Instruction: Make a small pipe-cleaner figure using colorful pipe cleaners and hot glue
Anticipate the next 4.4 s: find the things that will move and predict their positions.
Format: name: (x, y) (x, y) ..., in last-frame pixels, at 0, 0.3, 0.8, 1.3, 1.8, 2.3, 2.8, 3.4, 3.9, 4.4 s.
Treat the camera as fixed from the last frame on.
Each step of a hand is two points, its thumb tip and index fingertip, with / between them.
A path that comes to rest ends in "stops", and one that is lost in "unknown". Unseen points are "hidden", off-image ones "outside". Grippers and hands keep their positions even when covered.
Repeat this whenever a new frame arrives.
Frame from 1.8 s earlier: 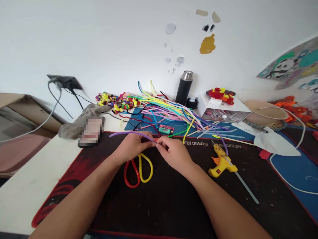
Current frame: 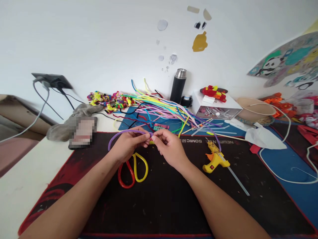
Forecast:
left hand: (155, 136)/(149, 138) (155, 137)/(150, 138) (155, 140)/(151, 140) (154, 143)/(151, 142) (155, 139)/(149, 137) (154, 137)/(151, 137) (155, 137)/(149, 138) (153, 137)/(150, 137) (153, 137)/(151, 139) (155, 139)/(152, 141)
right hand: (153, 137)/(153, 139) (152, 137)/(153, 140) (153, 140)/(154, 143) (152, 144)/(152, 146) (151, 139)/(152, 141) (151, 139)/(153, 143) (151, 138)/(152, 140) (153, 137)/(154, 140) (152, 140)/(153, 143) (153, 138)/(154, 141)

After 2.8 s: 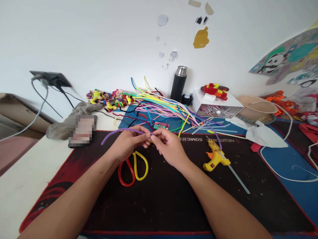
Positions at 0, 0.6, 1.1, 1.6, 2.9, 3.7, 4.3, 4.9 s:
purple pipe cleaner: (126, 129) (125, 130) (127, 130) (126, 130) (132, 126) (130, 124) (129, 129) (129, 130)
left hand: (155, 136)/(149, 136) (153, 135)/(150, 135) (153, 135)/(151, 137) (155, 137)/(152, 140) (150, 140)/(148, 143) (155, 135)/(150, 138) (156, 136)/(151, 137) (154, 135)/(152, 138)
right hand: (151, 136)/(152, 138) (153, 136)/(154, 139) (152, 139)/(153, 142) (154, 137)/(154, 140) (151, 143)/(152, 145) (152, 136)/(153, 139) (152, 135)/(154, 138) (152, 136)/(155, 140)

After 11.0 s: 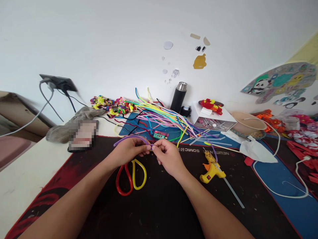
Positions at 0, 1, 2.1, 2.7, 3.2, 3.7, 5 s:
purple pipe cleaner: (135, 137) (135, 134) (135, 140) (136, 141) (139, 138) stops
left hand: (154, 148)/(150, 150) (154, 145)/(151, 146) (154, 143)/(152, 144) (156, 145)/(152, 146) stops

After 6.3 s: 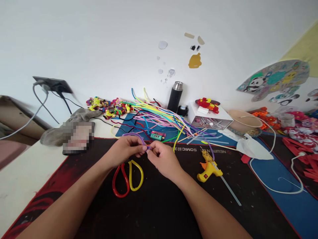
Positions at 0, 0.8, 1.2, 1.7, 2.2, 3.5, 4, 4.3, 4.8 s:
purple pipe cleaner: (138, 135) (133, 141) (137, 136) (139, 139) (136, 139) (138, 136) (139, 141) (137, 140) (134, 143)

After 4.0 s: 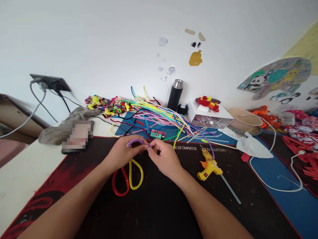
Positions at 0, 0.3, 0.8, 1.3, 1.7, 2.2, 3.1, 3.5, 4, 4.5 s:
purple pipe cleaner: (139, 140) (136, 139) (134, 142) (140, 137) (146, 136) (142, 137) (145, 136) (144, 136) (150, 147) (146, 147)
left hand: (150, 145)/(148, 147) (153, 145)/(148, 146) (151, 144)/(148, 145) (150, 143)/(148, 145) (152, 148)/(146, 149) (152, 144)/(146, 146) (153, 147)/(146, 149) (151, 143)/(145, 147) (153, 158)/(147, 159) (143, 157)/(139, 161)
right hand: (148, 149)/(150, 152) (149, 146)/(150, 149) (149, 145)/(151, 148) (150, 143)/(151, 148) (149, 148)/(150, 151) (147, 146)/(149, 148) (147, 148)/(149, 151) (146, 146)/(148, 149) (150, 139)/(152, 143) (159, 133)/(150, 143)

